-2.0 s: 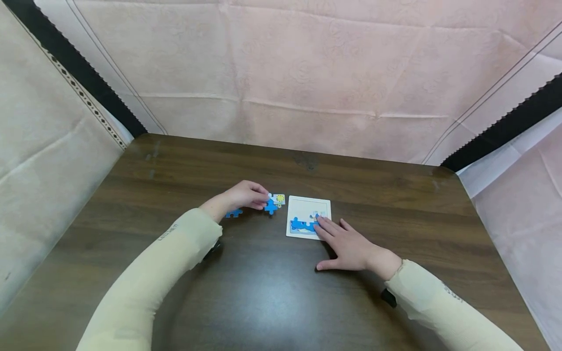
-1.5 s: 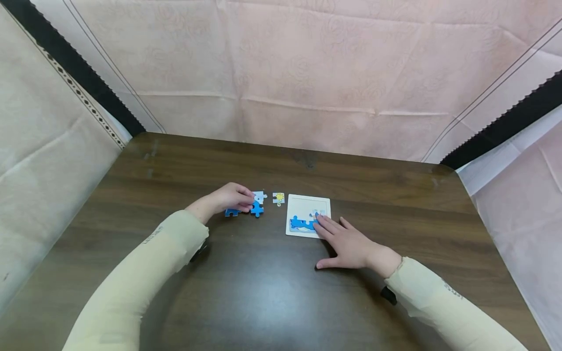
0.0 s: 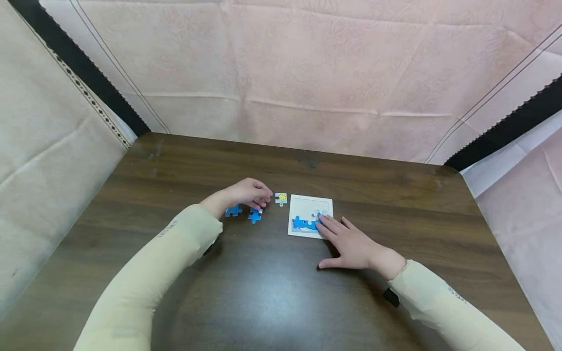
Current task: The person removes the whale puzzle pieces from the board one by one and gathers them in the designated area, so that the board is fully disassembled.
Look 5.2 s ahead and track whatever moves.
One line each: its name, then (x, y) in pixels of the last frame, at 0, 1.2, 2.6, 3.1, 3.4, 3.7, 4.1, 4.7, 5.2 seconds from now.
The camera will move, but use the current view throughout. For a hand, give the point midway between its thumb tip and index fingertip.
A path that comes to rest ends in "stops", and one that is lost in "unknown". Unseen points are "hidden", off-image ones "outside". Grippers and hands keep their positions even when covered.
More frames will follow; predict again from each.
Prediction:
blue and white puzzle piece: (319, 214) (319, 214) (321, 215) (321, 213) (315, 209) (306, 204) (295, 202) (277, 204) (278, 211)
left hand: (270, 196) (312, 206) (319, 208) (317, 210) (310, 203) (300, 200) (290, 197) (272, 200) (273, 207)

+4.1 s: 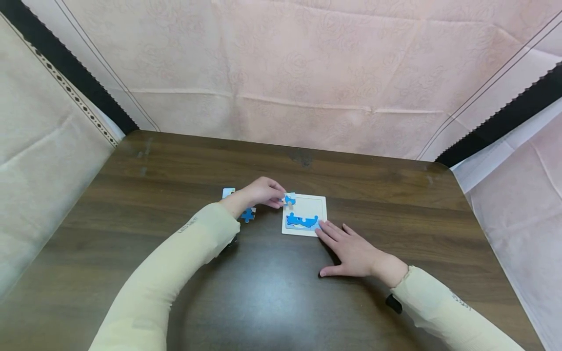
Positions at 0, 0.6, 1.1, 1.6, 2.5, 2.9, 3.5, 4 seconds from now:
blue and white puzzle piece: (289, 200) (271, 203) (271, 209) (272, 212) hidden hidden hidden hidden
left hand: (284, 195) (265, 199) (266, 205) (265, 204) (284, 210) (285, 211) (288, 214) (291, 215)

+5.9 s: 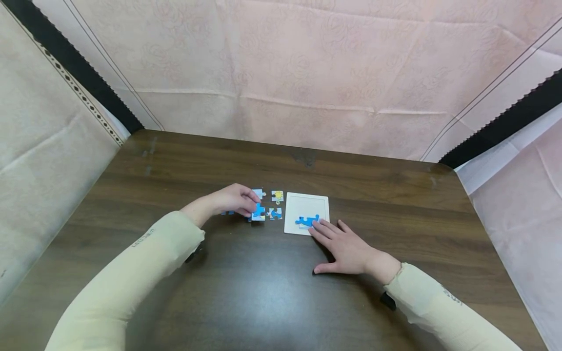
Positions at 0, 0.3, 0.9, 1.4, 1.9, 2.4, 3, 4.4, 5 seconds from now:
blue whale corner puzzle piece: (258, 213) (249, 213) (233, 219) (225, 222) stops
left hand: (256, 207) (247, 208) (232, 213) (226, 213) (226, 209) (252, 207) (291, 212) (302, 221) (303, 222)

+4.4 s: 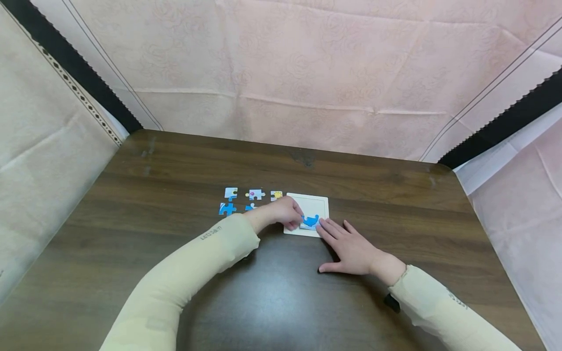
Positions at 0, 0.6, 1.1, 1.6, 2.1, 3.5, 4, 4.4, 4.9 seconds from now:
blue whale belly edge puzzle piece: (306, 223) (308, 223) (296, 215) (281, 214) (268, 218) (250, 227) stops
left hand: (301, 222) (302, 222) (290, 212) (276, 210) (262, 214) (244, 219) (257, 215) (284, 213) (304, 215)

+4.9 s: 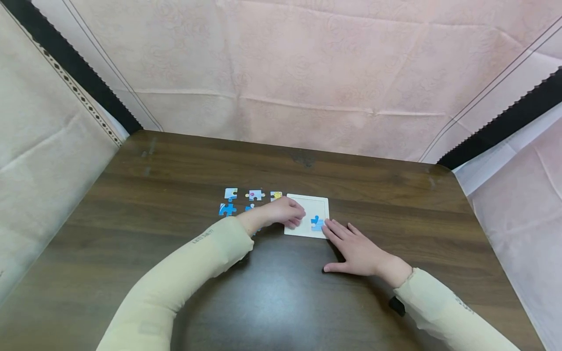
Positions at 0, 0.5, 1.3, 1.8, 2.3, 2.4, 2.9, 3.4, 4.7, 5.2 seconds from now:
light blue corner puzzle piece: (317, 223) (317, 223) (318, 222) (318, 223) (318, 223) (318, 222) (317, 216) (303, 205) (273, 229) (272, 231)
left hand: (303, 215) (312, 215) (316, 218) (316, 214) (316, 217) (316, 217) (314, 211) (299, 201) (270, 222) (269, 223)

